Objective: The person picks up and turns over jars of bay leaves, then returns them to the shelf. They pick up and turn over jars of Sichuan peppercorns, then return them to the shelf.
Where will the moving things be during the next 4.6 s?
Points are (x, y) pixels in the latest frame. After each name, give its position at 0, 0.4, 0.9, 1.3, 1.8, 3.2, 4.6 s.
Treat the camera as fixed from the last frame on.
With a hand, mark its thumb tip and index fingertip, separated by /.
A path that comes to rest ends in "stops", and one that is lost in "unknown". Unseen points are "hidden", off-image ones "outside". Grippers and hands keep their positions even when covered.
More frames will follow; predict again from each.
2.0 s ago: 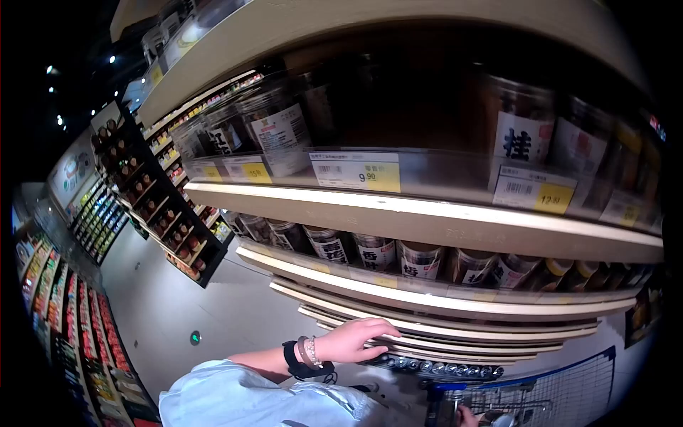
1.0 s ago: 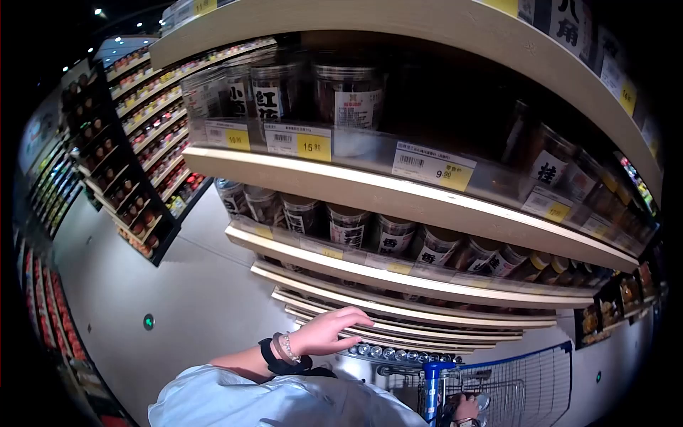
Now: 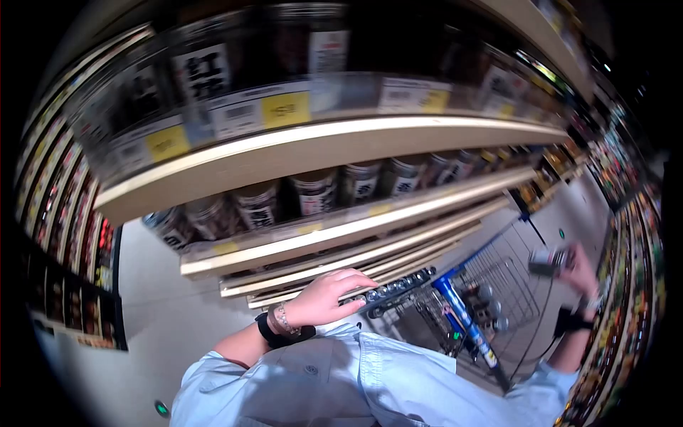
clear jar of bay leaves: (547, 262) (630, 140) (526, 190) (427, 232) (446, 255) (423, 253) (460, 250)
left hand: (363, 302)/(372, 283) (393, 314)/(410, 298) (407, 281)/(415, 208) (417, 283)/(404, 206) (426, 287)/(419, 216) (409, 296)/(414, 285) (456, 285)/(462, 260)
right hand: (557, 276)/(565, 249) (651, 136)/(643, 126) (579, 199)/(582, 135) (476, 253)/(495, 195) unknown

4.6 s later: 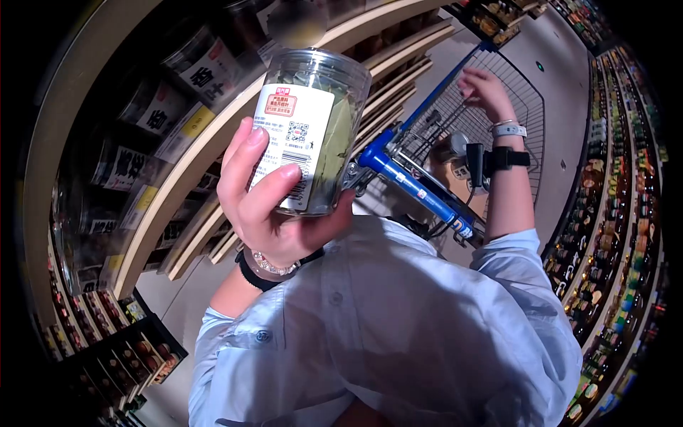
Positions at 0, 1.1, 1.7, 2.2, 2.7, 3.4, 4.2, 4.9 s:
clear jar of bay leaves: (309, 130) (285, 135) (305, 140) (293, 148) (295, 137) (291, 143) (263, 169) (215, 170)
clear jar of bay leaves: (450, 147) (426, 90) (410, 139) (406, 141) (401, 136) (397, 140) (376, 151) (300, 160)
left hand: (346, 185)/(293, 159) (344, 194)/(283, 184) (355, 200)/(306, 195) (356, 200)/(297, 214) (364, 204)/(294, 197) (365, 216)/(287, 201) (348, 228)/(257, 235) (217, 208)/(164, 121)
right hand: (459, 78)/(457, 72) (463, 74)/(447, 47) (486, 104)/(416, 43) (489, 99)/(402, 34) (487, 97)/(385, 43) (479, 92)/(371, 50) (461, 90)/(339, 58) (379, 87)/(292, 42)

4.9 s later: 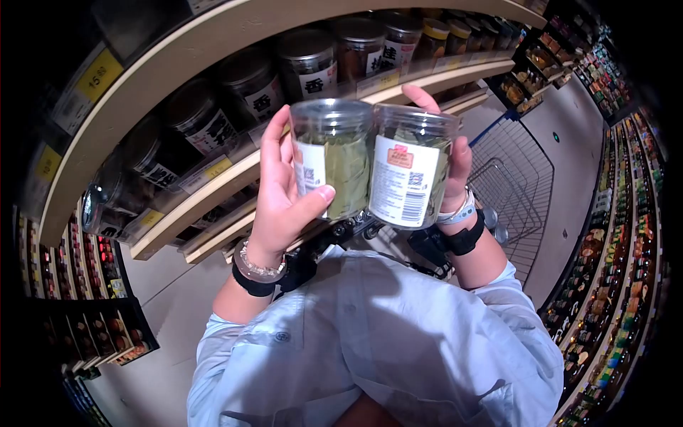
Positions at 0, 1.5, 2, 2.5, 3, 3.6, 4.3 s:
clear jar of bay leaves: (331, 158) (189, 219) (167, 207) hidden hidden outside hidden
clear jar of bay leaves: (411, 167) outside hidden hidden hidden hidden outside
left hand: (334, 184)/(286, 105) (232, 256)/(156, 183) (230, 244)/(126, 174) (249, 236)/(136, 231) (225, 242)/(191, 232) (227, 233)/(202, 223) (234, 233)/(207, 219)

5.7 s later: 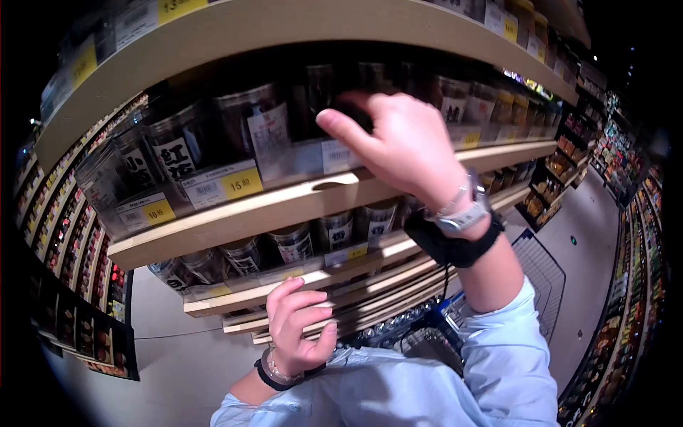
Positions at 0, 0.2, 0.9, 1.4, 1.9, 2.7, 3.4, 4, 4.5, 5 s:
clear jar of bay leaves: hidden hidden (490, 332) (490, 333) (488, 292) (457, 272) (435, 269) (429, 289) (420, 280) (410, 283)
clear jar of bay leaves: hidden hidden hidden hidden (501, 336) (499, 348) (505, 279) (490, 302) (472, 295) (463, 294)
left hand: (332, 320)/(322, 308) (347, 320)/(337, 303) (448, 312)/(450, 301) (445, 309)/(447, 300) (444, 303)/(449, 288) (450, 299)/(436, 274) (436, 297)/(411, 272) (439, 319)/(398, 298) (436, 314)/(402, 296) (427, 317)/(391, 307)
right hand: (332, 122)/(360, 111) (529, 172)/(517, 160) (485, 339)/(500, 318) (487, 337)/(505, 319) (494, 301)/(504, 276) (497, 349)/(510, 334) (517, 293)/(515, 241) (512, 307)/(490, 280) (502, 291)/(469, 229) (495, 287)/(458, 228)

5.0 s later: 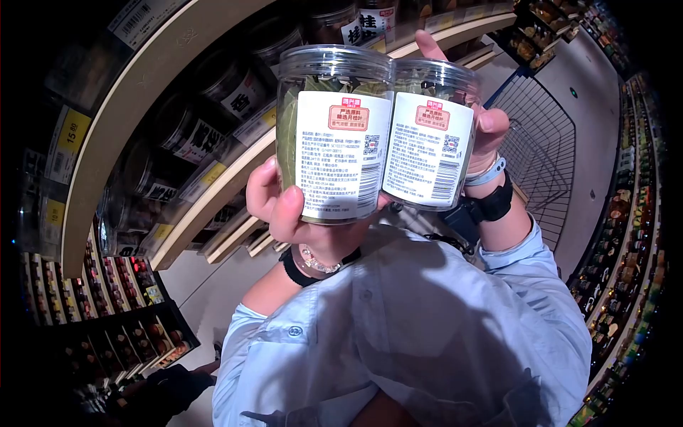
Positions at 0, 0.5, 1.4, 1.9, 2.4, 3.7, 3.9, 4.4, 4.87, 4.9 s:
clear jar of bay leaves: (334, 133) (327, 137) (252, 187) (240, 201) (233, 196) (182, 139) (156, 128) hidden hidden hidden
clear jar of bay leaves: (430, 135) (415, 133) hidden hidden hidden outside stops
left hand: (391, 181)/(296, 186) (385, 185)/(274, 187) (284, 234)/(183, 265) (265, 248)/(174, 277) (250, 253)/(163, 256) (107, 236)/(136, 163) (91, 219)/(133, 134) (154, 252)/(164, 172) (187, 254)/(182, 207) (187, 255)/(182, 208)
right hand: (494, 121)/(407, 37) (480, 116)/(387, 41) unknown

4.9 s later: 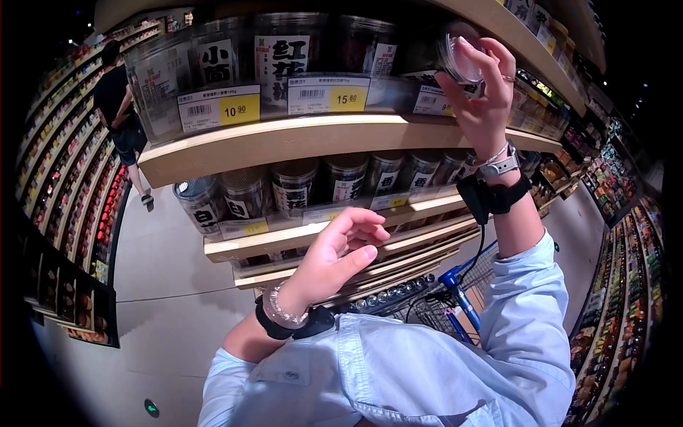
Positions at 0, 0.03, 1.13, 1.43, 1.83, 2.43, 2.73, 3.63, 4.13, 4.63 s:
clear jar of bay leaves: (448, 58) (446, 58) (423, 69) (423, 69) (423, 69) (423, 69) (423, 69) (423, 69) hidden hidden
jar of Sichuan peppercorns: (366, 56) (366, 56) (366, 56) (366, 56) (365, 47) (379, 45) (385, 37) (539, 206) (520, 269) (476, 294)
jar of Sichuan peppercorns: (288, 58) (288, 58) (288, 58) (288, 58) (292, 45) (300, 38) (295, 40) (264, 30) hidden hidden
left hand: (376, 248)/(382, 218) (374, 249)/(380, 219) (372, 256)/(374, 269) (373, 259)/(383, 245) (300, 38)/(288, 4) (330, 40)/(295, 6) (326, 30)/(290, 7) (322, 42)/(285, 42) (252, 50)/(211, 66) (520, 162)/(467, 139)
right hand: (440, 72)/(459, 40) (439, 71)/(457, 40) (428, 54)/(422, 43) (368, 37)/(381, 18) (342, 32)/(386, 43) (353, 32)/(392, 3) (358, 51)/(400, 21) (542, 233)/(575, 203) (522, 262)/(533, 243) (478, 295)/(487, 282)

